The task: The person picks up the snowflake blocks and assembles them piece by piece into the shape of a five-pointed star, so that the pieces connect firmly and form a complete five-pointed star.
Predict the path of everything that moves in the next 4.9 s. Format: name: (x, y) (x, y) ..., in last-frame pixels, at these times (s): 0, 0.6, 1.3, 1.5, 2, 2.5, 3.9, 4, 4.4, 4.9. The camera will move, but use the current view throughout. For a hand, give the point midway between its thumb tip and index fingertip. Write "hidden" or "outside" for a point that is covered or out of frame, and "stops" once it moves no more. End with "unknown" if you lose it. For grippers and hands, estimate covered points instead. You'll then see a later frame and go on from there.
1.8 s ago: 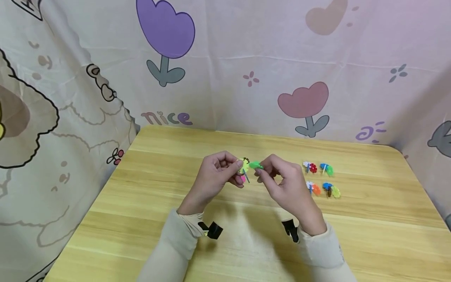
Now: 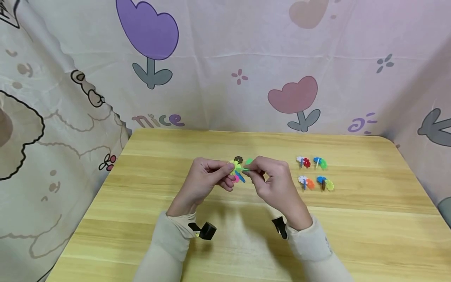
yellow and blue snowflake block assembly: (237, 168) (232, 169) (224, 168) (224, 169) (225, 172) (223, 168) (227, 167) stops
light green snowflake block: (246, 170) (243, 169) (234, 168) (234, 167) (236, 171) (236, 169) stops
light green snowflake block: (249, 161) (249, 161) (249, 161) (249, 161) (245, 164) (244, 161) (240, 165) stops
right hand: (240, 173) (239, 171) (247, 163) (243, 163) (245, 166) (249, 162) (243, 167) stops

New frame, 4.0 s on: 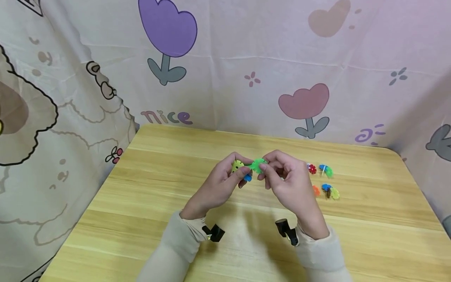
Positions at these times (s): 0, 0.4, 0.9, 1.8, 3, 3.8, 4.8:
yellow and blue snowflake block assembly: (240, 168) (240, 167) (239, 168) (243, 176) (245, 188) (247, 189) (240, 181)
light green snowflake block: (249, 167) (249, 167) (248, 168) hidden (248, 181) stops
light green snowflake block: (259, 165) (258, 165) (258, 167) (247, 162) (257, 173) (259, 177) (261, 179)
white, blue and orange snowflake cluster: (316, 190) (316, 190) (316, 190) (314, 190) (273, 161) (271, 165) (274, 167)
left hand: (247, 167) (248, 167) (247, 171) (242, 168) (249, 174) (252, 177) (258, 185)
right hand: (256, 168) (254, 167) (254, 168) (318, 186) (277, 165) (275, 172) (268, 173)

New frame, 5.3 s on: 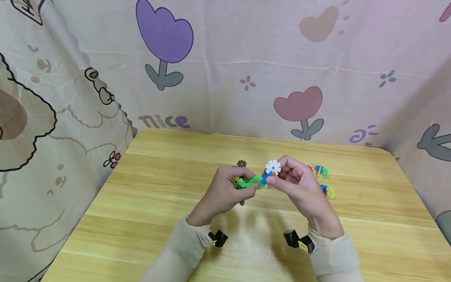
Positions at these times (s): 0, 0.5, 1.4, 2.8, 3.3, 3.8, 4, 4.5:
yellow and blue snowflake block assembly: (237, 182) (239, 184) (237, 185) (238, 179) (252, 185) (252, 199) (254, 206) (249, 205)
light green snowflake block: (245, 183) (246, 185) (245, 185) (245, 178) (249, 185) (252, 192) (253, 198) (247, 197)
light green snowflake block: (257, 182) (257, 181) (257, 182) (255, 173) (257, 170) (255, 182) (255, 188) (248, 187)
white, blue and orange snowflake cluster: (270, 169) (270, 171) (273, 171) (260, 158) (256, 156) (249, 165) (247, 173) (242, 172)
left hand: (255, 187) (258, 188) (256, 189) (254, 179) (253, 171) (246, 165) (248, 171) (244, 169)

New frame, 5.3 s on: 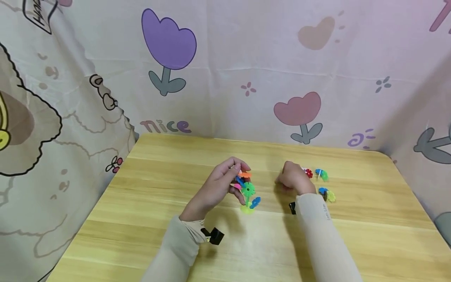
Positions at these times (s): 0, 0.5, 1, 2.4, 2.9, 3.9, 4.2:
yellow and blue snowflake block assembly: (250, 207) (251, 207) (259, 207) (263, 201) (262, 206) (257, 193) (261, 189)
light green snowflake block: (247, 199) (249, 200) (256, 201) (260, 197) (259, 201) (252, 187) (255, 185)
light green snowflake block: (248, 189) (249, 189) (256, 191) (259, 190) (258, 190) (250, 177) (250, 179)
white, blue and orange snowflake cluster: (242, 176) (242, 176) (247, 178) (248, 177) (248, 177) (236, 168) (235, 171)
dark green snowflake block: (280, 182) (278, 184) (269, 173) (266, 175) (264, 175) (251, 161) (248, 164)
left hand: (241, 169) (244, 172) (251, 179) (253, 178) (251, 178) (239, 165) (239, 167)
right hand: (275, 183) (274, 181) (271, 177) (266, 182) (265, 183) (261, 182) (257, 182)

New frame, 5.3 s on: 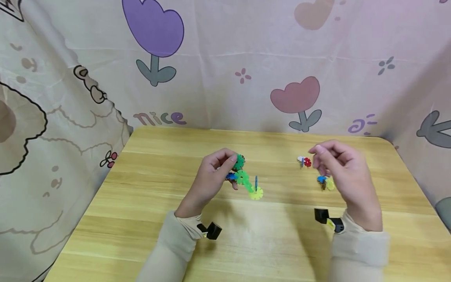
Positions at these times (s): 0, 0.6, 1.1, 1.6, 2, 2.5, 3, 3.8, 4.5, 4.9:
yellow and blue snowflake block assembly: (256, 191) (255, 192) (255, 191) (260, 197) (254, 203) (252, 205) (257, 204) (256, 210) (255, 208) (261, 210)
light green snowflake block: (249, 186) (247, 186) (249, 187) (254, 192) (250, 197) (248, 198) (253, 200) (251, 203) (252, 202) (256, 203)
light green snowflake block: (242, 178) (240, 179) (242, 179) (250, 185) (247, 189) (247, 190) (251, 194) (249, 195) (250, 194) (253, 194)
white, blue and orange snowflake cluster: (231, 176) (229, 178) (228, 177) (238, 182) (232, 178) (231, 178) (237, 181) stops
dark green snowflake block: (239, 161) (236, 163) (237, 163) (249, 170) (251, 174) stops
blue, white and green snowflake cluster: (318, 164) (318, 164) (315, 164) (275, 151) (246, 155) (241, 161) (251, 162) (252, 165) (254, 164) (255, 162)
left hand: (235, 161) (231, 162) (230, 164) (244, 173) (246, 175) (245, 175) (250, 185) stops
right hand: (313, 153) (328, 159) (325, 164) (291, 156) (263, 163) (262, 172) (262, 164) (257, 169) (256, 171) (266, 156)

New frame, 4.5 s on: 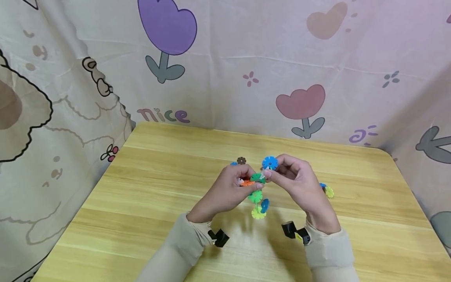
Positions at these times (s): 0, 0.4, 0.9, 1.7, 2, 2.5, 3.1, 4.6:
yellow and blue snowflake block assembly: (260, 211) (266, 213) (268, 203) (275, 182) (273, 183) (282, 174) (276, 166) (279, 187)
light green snowflake block: (256, 204) (261, 205) (262, 198) (266, 178) (264, 180) (270, 178) (266, 169) (269, 188)
light green snowflake block: (255, 196) (258, 196) (258, 189) (256, 176) (253, 177) (260, 179) (255, 171) (259, 186)
white, blue and orange snowflake cluster: (245, 183) (246, 183) (242, 179) (240, 185) (238, 186) (247, 192) (243, 187) (242, 196)
dark green snowflake block: (258, 179) (259, 178) (255, 170) (244, 166) (242, 168) (245, 174) (239, 167) (244, 178)
blue, white and green snowflake cluster: (269, 166) (268, 163) (261, 155) (234, 151) (231, 152) (232, 161) (223, 156) (232, 161)
pink snowflake block: hidden hidden hidden (245, 179) (245, 179) (245, 179) (245, 179) (263, 163)
left hand: (256, 188) (258, 186) (257, 169) (244, 157) (242, 151) (243, 160) (233, 152) (242, 164)
right hand: (263, 174) (273, 159) (267, 174) (263, 172) (260, 173) (265, 171) (269, 159) (258, 165)

